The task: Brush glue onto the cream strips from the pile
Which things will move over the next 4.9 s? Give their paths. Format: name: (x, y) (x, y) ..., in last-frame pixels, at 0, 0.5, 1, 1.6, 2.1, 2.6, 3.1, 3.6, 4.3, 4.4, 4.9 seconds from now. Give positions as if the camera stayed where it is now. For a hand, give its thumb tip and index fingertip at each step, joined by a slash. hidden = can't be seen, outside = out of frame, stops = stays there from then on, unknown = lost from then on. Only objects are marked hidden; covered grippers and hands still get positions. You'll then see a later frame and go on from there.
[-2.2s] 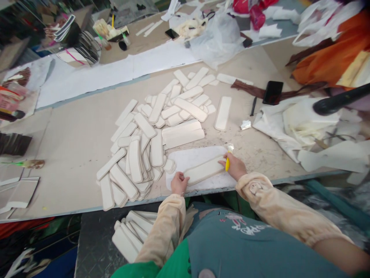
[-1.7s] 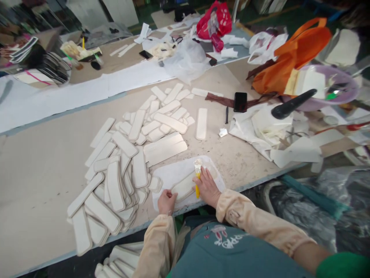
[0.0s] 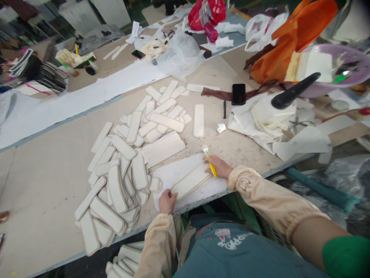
yellow-handled glue brush: (210, 164) (213, 161) (243, 144) (369, 133) outside outside outside outside hidden hidden outside
cream strip with rounded ends: (191, 181) (193, 181) (205, 180) (231, 179) (243, 175) (247, 181) (258, 177) (267, 185) (272, 193) (270, 190) (255, 173)
left hand: (176, 193)/(173, 197) (176, 193)/(173, 197) (195, 210)/(191, 208) (230, 232)/(224, 215) (244, 240)/(238, 223) (252, 239)/(240, 222) (268, 237)/(255, 221) (286, 252)/(271, 232) (335, 244)/(311, 226) (332, 240)/(308, 222) (302, 214)/(284, 201)
right hand: (206, 170)/(204, 163) (207, 168)/(207, 162) (228, 151)/(236, 146) (316, 145)/(333, 133) (341, 153)/(358, 133) outside outside outside unknown

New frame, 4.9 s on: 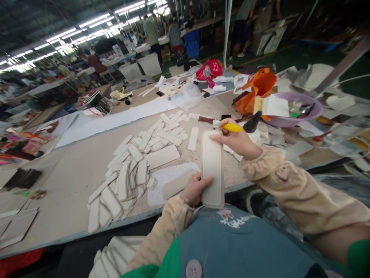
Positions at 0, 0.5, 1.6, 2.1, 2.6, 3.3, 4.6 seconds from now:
yellow-handled glue brush: (229, 127) (210, 125) (197, 124) (192, 132) (200, 143) (205, 162) (170, 189)
cream strip with rounded ends: (213, 169) (204, 165) (197, 165) (192, 168) (156, 156) (162, 153) (162, 153)
left hand: (213, 177)/(215, 178) (201, 178)/(204, 179) (190, 170)/(194, 172) (176, 170)/(182, 169) (147, 145)/(151, 145) (139, 144)/(135, 144) (170, 198)/(164, 187)
right hand: (212, 137)/(220, 128) (197, 135)/(204, 127) (186, 132)/(192, 127) (183, 137)/(188, 134) (194, 146)/(197, 143) (199, 164)/(200, 164) (166, 188)/(167, 191)

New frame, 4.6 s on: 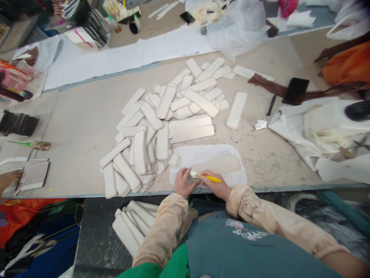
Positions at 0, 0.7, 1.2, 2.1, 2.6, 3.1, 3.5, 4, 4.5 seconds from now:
yellow-handled glue brush: (206, 178) (247, 165) (211, 180) (227, 176) (221, 177) (242, 172) (294, 175) (280, 147) (261, 149)
cream strip with rounded ends: (211, 166) (211, 166) (212, 164) (210, 168) (210, 167) (210, 166) (216, 168) (227, 169) (227, 169)
left hand: (198, 182)/(191, 168) (197, 181)/(191, 168) (197, 181)/(191, 168) (197, 181)/(191, 168) (198, 181)/(191, 167) (198, 181)/(191, 167) (195, 179)/(191, 166) (192, 181)/(188, 176) (196, 196)/(194, 193)
right hand: (203, 178)/(201, 179) (243, 163)/(240, 165) (207, 181)/(204, 181) (224, 176)/(222, 175) (219, 176)/(218, 176) (237, 170)/(233, 171) (288, 174)/(280, 166) (276, 147)/(272, 144) (258, 152)/(252, 151)

